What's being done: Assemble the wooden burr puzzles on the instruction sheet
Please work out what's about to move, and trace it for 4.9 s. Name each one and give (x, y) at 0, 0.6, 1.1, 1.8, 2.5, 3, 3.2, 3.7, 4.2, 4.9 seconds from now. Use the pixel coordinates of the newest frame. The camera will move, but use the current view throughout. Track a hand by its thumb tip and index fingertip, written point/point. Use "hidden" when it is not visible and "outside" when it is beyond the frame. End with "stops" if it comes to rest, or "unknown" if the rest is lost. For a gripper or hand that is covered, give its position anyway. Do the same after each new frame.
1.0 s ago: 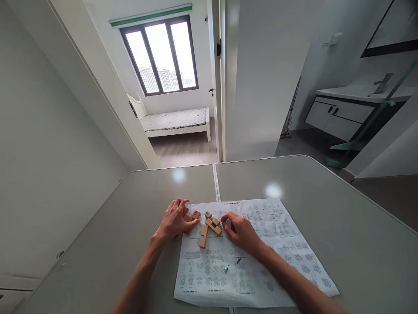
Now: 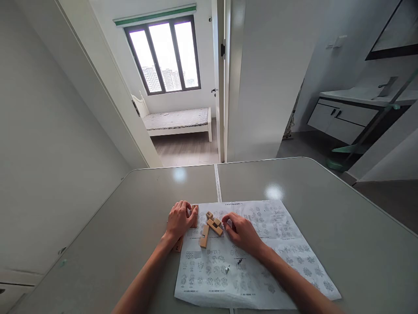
flat slotted wooden puzzle piece: (195, 216) (194, 216) (194, 216) (194, 212) (193, 209) (195, 208) (194, 208) (193, 206) (192, 206) (189, 205)
flat slotted wooden puzzle piece: hidden hidden (152, 234) hidden hidden hidden hidden (167, 217) (166, 218) (162, 219)
left hand: (196, 207)/(191, 212) (186, 213)/(179, 218) (186, 209)/(191, 203) (198, 219)/(201, 203) (196, 212)/(192, 207) (195, 211)/(192, 211) (194, 209)/(191, 212) (193, 207)/(192, 212) (192, 207)/(190, 212) (188, 206)/(187, 210)

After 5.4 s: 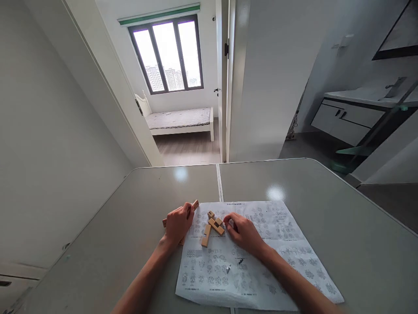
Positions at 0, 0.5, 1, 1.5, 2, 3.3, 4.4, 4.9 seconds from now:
flat slotted wooden puzzle piece: (193, 207) (193, 207) (189, 200) (190, 199) (199, 211) (222, 217) stops
flat slotted wooden puzzle piece: (181, 237) (181, 237) (181, 237) (181, 237) (181, 237) (181, 237) hidden (181, 215)
flat slotted wooden puzzle piece: (165, 222) (165, 224) (173, 219) (183, 214) (185, 238) (180, 232) hidden (173, 237)
left hand: (192, 208)/(191, 213) (192, 208)/(190, 212) (186, 201)/(185, 200) (186, 200)/(190, 201) (195, 212)/(198, 210) (189, 202)/(187, 207) (185, 212)/(180, 217) (188, 208)/(191, 210)
right hand: (229, 224)/(225, 226) (229, 224)/(225, 226) (229, 224)/(225, 226) (228, 224)/(226, 226) (228, 222)/(226, 223) (235, 218)/(235, 221) stops

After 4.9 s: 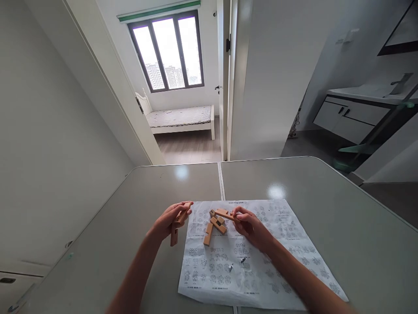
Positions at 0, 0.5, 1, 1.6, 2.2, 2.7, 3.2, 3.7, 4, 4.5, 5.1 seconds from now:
flat slotted wooden puzzle piece: (226, 215) (223, 218) (222, 222) (219, 223) (220, 227) (221, 227) (221, 227) (219, 226) (218, 218) stops
flat slotted wooden puzzle piece: (184, 214) (194, 212) (212, 213) (208, 211) (210, 213) (213, 216) (212, 216) (220, 221) stops
flat slotted wooden puzzle piece: (174, 235) (181, 242) (187, 253) (186, 253) (186, 254) (185, 255) hidden hidden hidden hidden hidden
left hand: (190, 206)/(193, 208) (195, 205)/(202, 212) (212, 214)/(215, 226) (208, 212)/(216, 211) (211, 215)/(219, 215) (212, 217)/(221, 215) (212, 218)/(220, 210) (221, 226)/(230, 218) (218, 223)/(224, 218) stops
right hand: (237, 216)/(235, 218) (234, 220)/(232, 220) (229, 225)/(227, 226) (227, 231)/(224, 229) (226, 235)/(224, 234) (228, 237)/(226, 241) (229, 236)/(227, 239) (226, 231)/(225, 236) (225, 232)/(223, 231) (221, 235)/(221, 235) (220, 236)/(220, 238)

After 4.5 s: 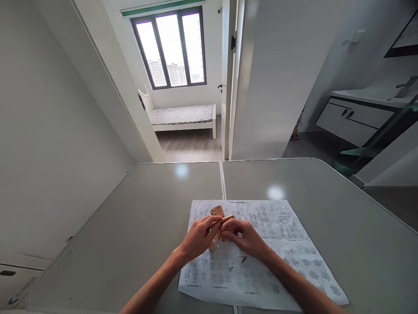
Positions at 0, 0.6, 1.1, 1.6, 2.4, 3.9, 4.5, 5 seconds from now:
flat slotted wooden puzzle piece: (220, 218) (220, 217) (220, 218) (221, 219) (221, 219) (209, 209) stops
flat slotted wooden puzzle piece: (225, 220) (224, 220) (223, 220) (224, 220) (223, 217) (210, 209) stops
flat slotted wooden puzzle piece: hidden hidden hidden hidden hidden (201, 246) (201, 248) (209, 248)
left hand: (220, 225)/(225, 222) (218, 222)/(224, 220) (217, 222)/(224, 223) (217, 222)/(223, 221) (216, 220)/(222, 217) (207, 212)/(209, 221) (208, 214)/(211, 221) (209, 215)/(213, 219)
right hand: (222, 234)/(222, 234) (221, 234)/(221, 236) (222, 234)/(222, 236) (222, 234)/(222, 237) (221, 235)/(222, 240) (226, 270)/(212, 258) (229, 280)/(204, 261) (225, 259)/(216, 257)

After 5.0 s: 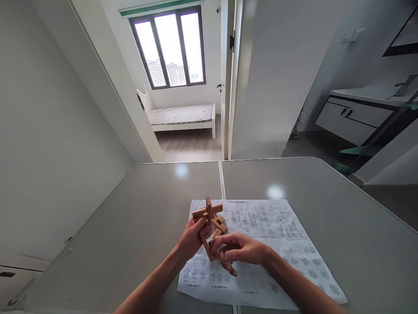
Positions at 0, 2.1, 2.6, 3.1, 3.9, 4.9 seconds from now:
flat slotted wooden puzzle piece: (208, 211) (214, 220) (217, 222) stops
flat slotted wooden puzzle piece: (209, 211) (217, 221) (218, 224) (218, 224) (219, 230) (218, 230)
flat slotted wooden puzzle piece: (208, 248) (232, 208) (227, 212) (229, 213) (229, 217) (228, 221)
left hand: (208, 215)/(212, 219) (212, 216)/(217, 222) (213, 215)/(218, 225) (213, 214)/(224, 221) stops
right hand: (224, 259)/(215, 257) (236, 214)/(230, 209) (233, 217)/(228, 216) (234, 217)/(227, 225) (233, 220)/(222, 227) (232, 225)/(227, 235)

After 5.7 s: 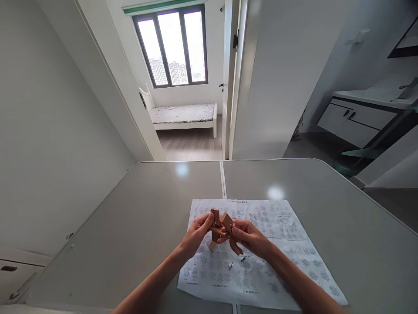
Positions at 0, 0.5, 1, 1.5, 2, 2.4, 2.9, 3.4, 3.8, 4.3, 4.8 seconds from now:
flat slotted wooden puzzle piece: (218, 232) (218, 233) (216, 223) stops
left hand: (213, 214)/(221, 226) (213, 216)/(218, 229) (208, 209)/(217, 218) stops
right hand: (232, 229)/(224, 235) (231, 232)/(223, 239) (233, 222)/(228, 229) (229, 223)/(225, 217) (230, 219)/(220, 223) (231, 218)/(220, 223) (231, 218)/(220, 224) (231, 217)/(223, 225) stops

